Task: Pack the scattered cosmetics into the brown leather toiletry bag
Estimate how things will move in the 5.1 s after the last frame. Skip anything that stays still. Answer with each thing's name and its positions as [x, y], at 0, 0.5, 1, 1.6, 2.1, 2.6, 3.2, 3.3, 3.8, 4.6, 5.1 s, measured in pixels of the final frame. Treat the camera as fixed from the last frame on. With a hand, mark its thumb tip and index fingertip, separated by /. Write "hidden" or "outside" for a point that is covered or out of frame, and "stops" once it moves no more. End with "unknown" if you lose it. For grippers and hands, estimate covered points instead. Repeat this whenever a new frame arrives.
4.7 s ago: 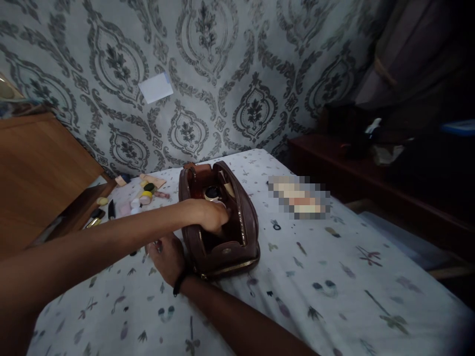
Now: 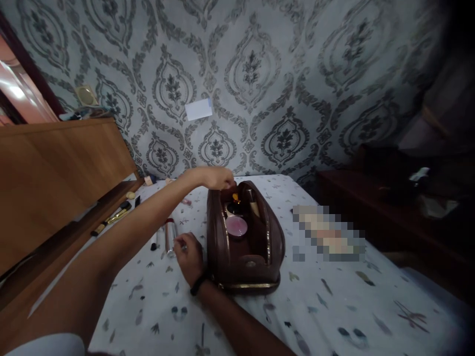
white bottle with silver cap: hidden [157, 217] [157, 217] [157, 217] [157, 217] [153, 221] [160, 242] [163, 240] [163, 240] [163, 239] [171, 223]
left hand: [226, 187]/[228, 191] [141, 216]/[143, 221] [133, 243]/[137, 236] [162, 231]/[165, 209] [162, 230]/[164, 207] [154, 235]/[157, 209] [140, 240]/[166, 236] [141, 238]/[162, 232] [152, 239]/[155, 233] [153, 234]/[153, 229] [163, 213]/[160, 209]
right hand: [179, 243]/[174, 244] [174, 244]/[174, 239] [170, 253]/[169, 243] [171, 252]/[170, 241] [171, 252]/[170, 242] [171, 252]/[169, 241] [166, 248]/[167, 231] [167, 247]/[168, 232] [166, 248]/[173, 231] [172, 252]/[173, 240] [172, 247]/[171, 245]

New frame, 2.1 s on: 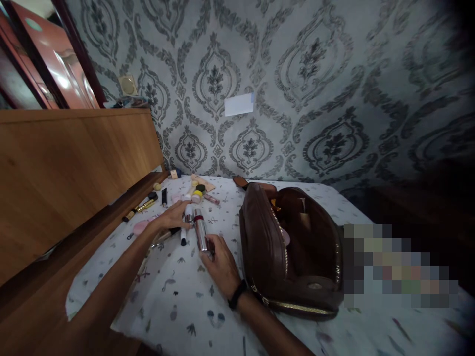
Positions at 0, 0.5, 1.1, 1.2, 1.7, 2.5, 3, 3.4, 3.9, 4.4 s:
white bottle with silver cap: [189, 214] [188, 217] [201, 242] [202, 240] [201, 240] [200, 238] [220, 225] [258, 223] [327, 227] [317, 231]
left hand: [191, 226]/[194, 203] [188, 231]/[189, 205] [182, 237]/[202, 235] [182, 235]/[198, 231] [190, 237]/[190, 231] [192, 232]/[189, 226] [214, 214]/[207, 208] [247, 209]/[241, 201] [327, 211]/[320, 206] [321, 222]/[313, 218]
right hand: [205, 253]/[203, 241] [205, 252]/[202, 240] [201, 248]/[202, 230] [202, 247]/[203, 231] [202, 248]/[208, 231] [206, 252]/[207, 241] [207, 247]/[206, 245] [207, 248]/[204, 244] [207, 247]/[205, 246] [207, 245]/[207, 249]

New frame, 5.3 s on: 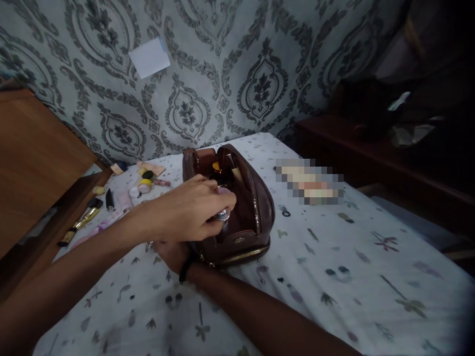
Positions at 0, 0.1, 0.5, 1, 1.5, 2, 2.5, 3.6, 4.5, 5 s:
white bottle with silver cap: [223, 215] [224, 219] [223, 219] [220, 218] [221, 217] [222, 221] [222, 221] [239, 208] [241, 210] [238, 212]
wide round container with glossy pink lid: [223, 192] [223, 192] [223, 192] [223, 192] [223, 192] [226, 201] [226, 203] hidden hidden hidden
left hand: [223, 218]/[221, 218] [220, 223]/[220, 222] [217, 232]/[218, 224] [218, 231]/[217, 223] [217, 228]/[222, 220] [217, 209]/[220, 208] [216, 214]/[219, 212] [236, 210]/[228, 203] [236, 210]/[231, 203] [236, 214]/[230, 203]
right hand: [151, 233]/[152, 230] [152, 234]/[152, 232] [156, 239]/[152, 239] stops

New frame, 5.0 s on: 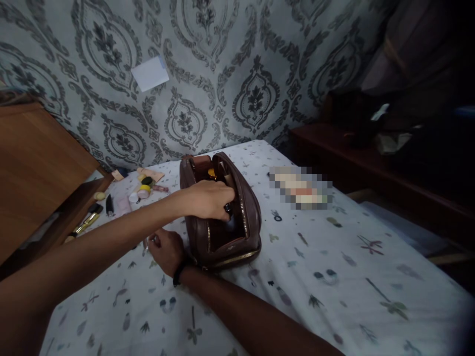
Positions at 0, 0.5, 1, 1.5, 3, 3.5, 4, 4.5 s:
left hand: [227, 218]/[222, 208] [226, 211]/[220, 205] [221, 204]/[221, 203] [223, 207]/[222, 199] [183, 173]/[183, 173] [107, 231]/[111, 229] [119, 241]/[119, 235] [116, 238]/[120, 237]

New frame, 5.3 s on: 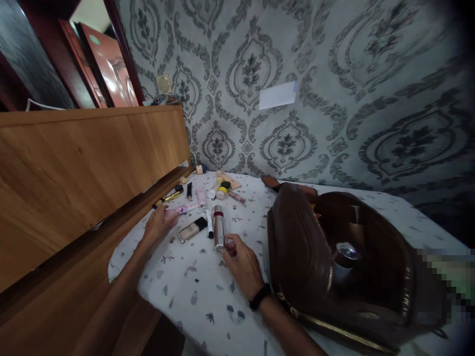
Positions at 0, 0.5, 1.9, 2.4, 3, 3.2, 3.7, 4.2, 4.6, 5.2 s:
small pink cream jar: [166, 217] [168, 218] [230, 233] [283, 212] [339, 214] [333, 220] [332, 226] [331, 231] stops
left hand: [175, 213]/[170, 207] [173, 211]/[169, 209] [233, 239]/[232, 218] [289, 221]/[278, 194] [344, 224]/[348, 205] [330, 230]/[331, 216] [323, 227]/[324, 222] [310, 234]/[312, 230] [312, 236]/[308, 231] [342, 217]/[321, 221]
right hand: [225, 249]/[223, 240] [226, 250]/[223, 241] [224, 245]/[234, 224] [229, 244]/[234, 229] [230, 246]/[231, 236] [230, 246]/[231, 239] [231, 247]/[231, 241] stops

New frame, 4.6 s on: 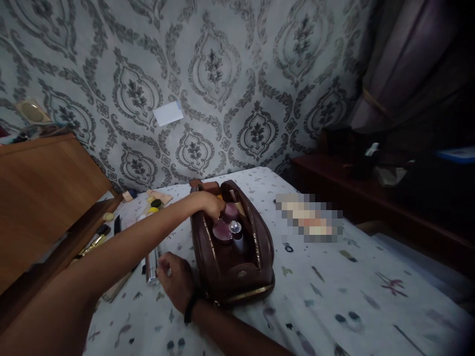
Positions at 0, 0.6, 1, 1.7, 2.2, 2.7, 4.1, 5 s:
left hand: [216, 225]/[213, 222] [218, 205]/[211, 212] [172, 222]/[179, 206] [155, 251]/[163, 251] [152, 253]/[158, 251] [151, 253]/[156, 247] stops
right hand: [161, 270]/[156, 267] [159, 270]/[156, 270] [161, 269]/[155, 271] [161, 271]/[155, 275] stops

